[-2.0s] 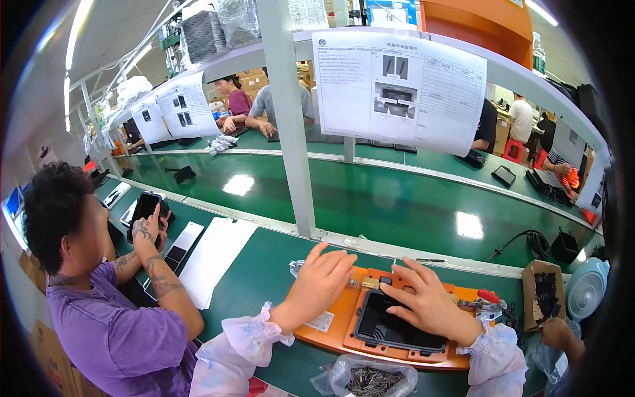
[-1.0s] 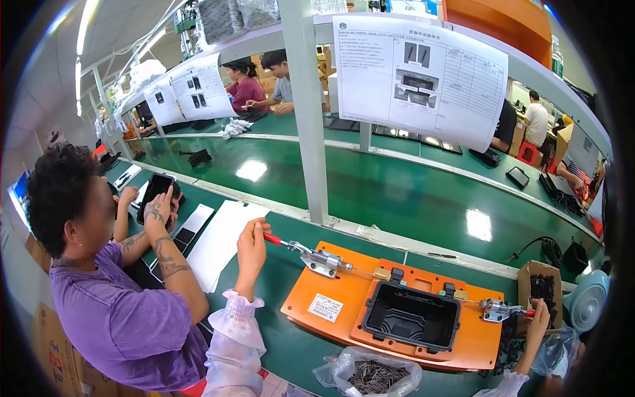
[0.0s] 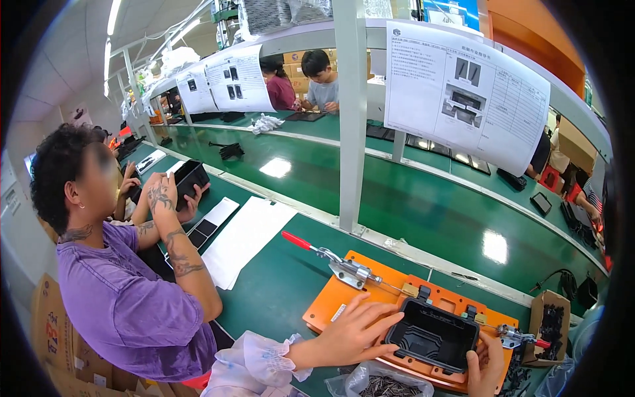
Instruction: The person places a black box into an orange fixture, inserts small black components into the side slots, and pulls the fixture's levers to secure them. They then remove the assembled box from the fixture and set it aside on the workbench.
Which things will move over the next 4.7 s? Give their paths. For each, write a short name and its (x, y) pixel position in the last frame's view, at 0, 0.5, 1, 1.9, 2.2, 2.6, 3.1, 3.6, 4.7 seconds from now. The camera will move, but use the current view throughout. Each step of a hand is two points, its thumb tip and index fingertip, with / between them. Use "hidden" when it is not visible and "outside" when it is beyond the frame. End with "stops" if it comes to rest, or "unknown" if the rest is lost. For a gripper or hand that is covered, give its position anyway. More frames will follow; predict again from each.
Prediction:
black plastic box: (433, 335) (436, 334) (438, 334) (488, 232) (464, 232) (463, 237) (514, 254) stops
left hand: (393, 348)/(402, 314) (392, 351)/(405, 321) (390, 352)/(407, 321) (377, 357)/(396, 353) (377, 383)/(396, 381) outside outside outside outside/(389, 394)
right hand: (470, 350)/(480, 333) (467, 350)/(481, 325) (469, 349)/(486, 322) (517, 248)/(523, 226) (489, 232)/(494, 218) (482, 236)/(494, 231) (553, 334)/(552, 326) (497, 372)/(506, 367) (497, 371)/(503, 365)

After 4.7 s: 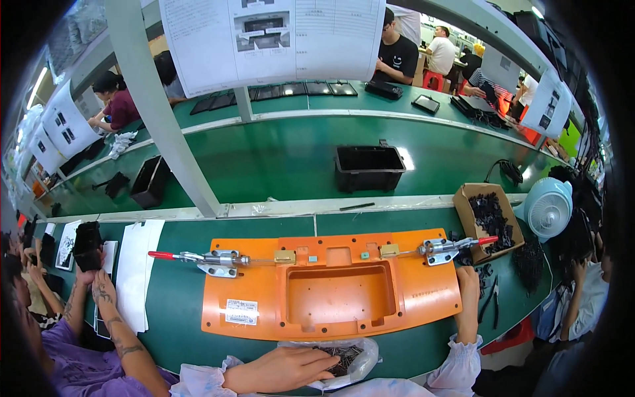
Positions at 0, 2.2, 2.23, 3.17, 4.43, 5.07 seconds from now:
small black latch clip: hidden (490, 271) (492, 272) (398, 278) (417, 263) (408, 266)
left hand: (328, 380)/(339, 361) (333, 373)/(343, 364) (333, 373)/(344, 364) (274, 262)/(275, 256) (384, 260)/(382, 252) (333, 291)/(350, 273)
right hand: (449, 282)/(453, 273) (501, 264)/(499, 256) (503, 264)/(501, 254) (395, 284)/(389, 273) (420, 263)/(417, 246) (411, 261)/(405, 248)

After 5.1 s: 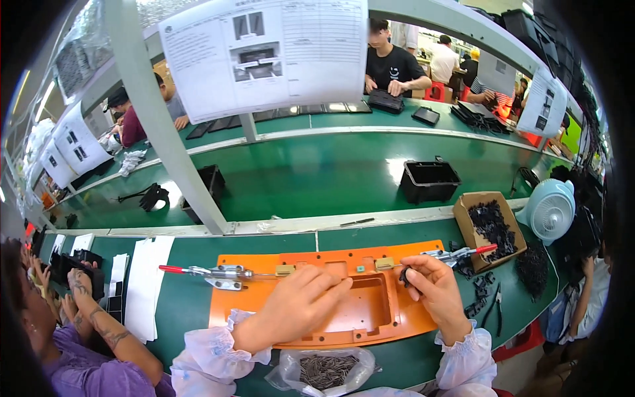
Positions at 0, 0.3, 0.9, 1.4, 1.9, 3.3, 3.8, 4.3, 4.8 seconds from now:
black plastic box: (205, 192) (205, 192) (211, 177) (250, 178) (347, 279) (341, 303) stops
small black latch clip: (406, 277) (408, 292) (405, 293) (403, 288) hidden (304, 266) stops
small black latch clip: hidden hidden hidden hidden hidden hidden hidden (326, 242) (364, 221)
left hand: (331, 302)/(347, 284) (337, 294)/(343, 281) (235, 188)/(221, 173) (238, 181)/(235, 176) (309, 319)/(319, 300) (335, 351)/(334, 319) unknown
right hand: (409, 272)/(403, 260) (403, 278)/(394, 274) (403, 278)/(393, 276) (405, 283)/(398, 265) (432, 261)/(428, 247) (305, 266)/(298, 258) (304, 265)/(302, 254) (308, 255)/(301, 239) (361, 226)/(353, 216)

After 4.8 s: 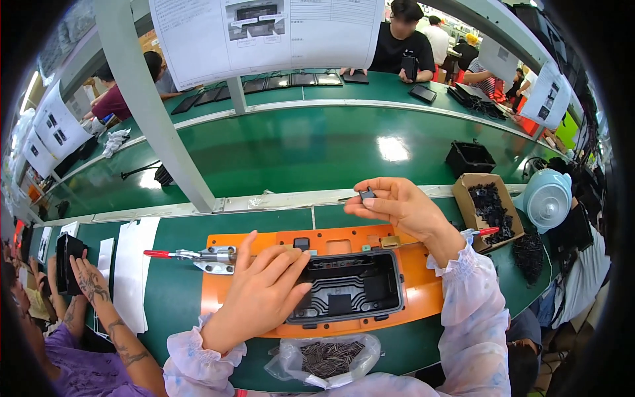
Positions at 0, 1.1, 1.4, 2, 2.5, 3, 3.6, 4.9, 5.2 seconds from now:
red-handled clamp lever: (157, 253) (157, 253) (157, 253) (157, 253) (157, 253) (157, 253) (157, 253) (151, 234) (239, 246)
red-handled clamp lever: (488, 231) (488, 231) (488, 231) (483, 232) (479, 232) (488, 225) hidden (438, 231) (438, 231)
small black latch clip: (367, 197) (372, 237) stops
left hand: (304, 285)/(307, 256) (336, 283)/(345, 253) (356, 265)/(370, 245) (359, 266)/(368, 250) (353, 276)/(372, 251) (353, 271)/(372, 248) (367, 270)/(378, 248) (144, 223)/(148, 209) (233, 246)/(231, 228)
right hand: (363, 202)/(353, 192) (367, 241)/(361, 230) (372, 230)/(363, 211) (451, 215)/(451, 193) (486, 220)/(495, 211) (501, 208)/(501, 196) (435, 212)/(432, 196) (320, 271)/(302, 254) (320, 270)/(303, 254)

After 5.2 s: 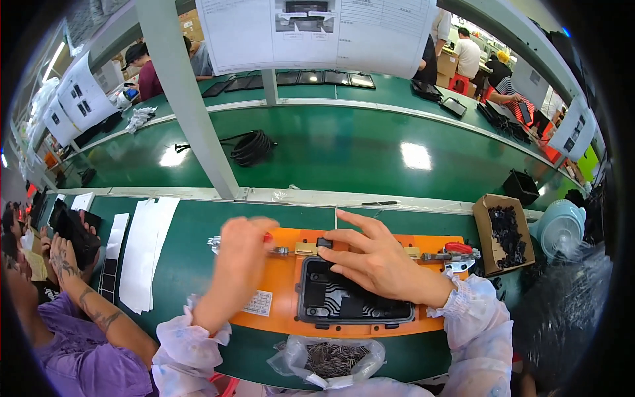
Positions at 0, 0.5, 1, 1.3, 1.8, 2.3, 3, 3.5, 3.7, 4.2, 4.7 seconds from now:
black plastic box: (356, 292) (356, 292) (356, 292) (356, 292) (356, 292) (349, 285) (356, 284) (386, 158) (379, 166) stops
red-handled clamp lever: (264, 237) (219, 228) (183, 219) (174, 233) stops
red-handled clamp lever: (458, 248) (458, 248) (488, 241) (501, 236) (496, 252) (505, 255) stops
left hand: (258, 237)/(258, 219) (273, 241)/(280, 217) (165, 200)/(165, 179) (162, 222)/(166, 216) (317, 340)/(335, 329) (335, 367)/(345, 357) (338, 365)/(348, 357) (334, 367)/(346, 358) (332, 368)/(344, 358) stops
right hand: (340, 271)/(326, 253) (338, 275)/(323, 251) (475, 219)/(482, 225) (516, 216)/(511, 221) (507, 244)/(508, 239) (352, 329)/(358, 312) (368, 327)/(365, 315) (401, 171)/(404, 165) (387, 172)/(388, 166) (383, 176)/(382, 168) (404, 181)/(403, 167)

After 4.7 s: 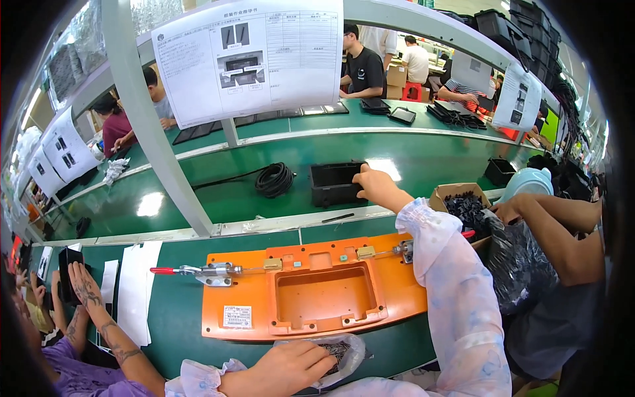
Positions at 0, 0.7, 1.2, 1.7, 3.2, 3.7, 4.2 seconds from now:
black plastic box: (338, 184) (355, 177) stops
left hand: (317, 373)/(333, 360) (281, 309)/(283, 300) (271, 273)/(273, 268) (283, 275)/(288, 270) (335, 291)/(358, 261) (328, 306)/(362, 272) outside/(359, 389)
right hand: (360, 195)/(357, 183) (364, 194)/(369, 181) (402, 267)/(400, 258) (412, 260)/(411, 251) (394, 282)/(395, 272) (387, 297)/(386, 281) (369, 306)/(368, 292)

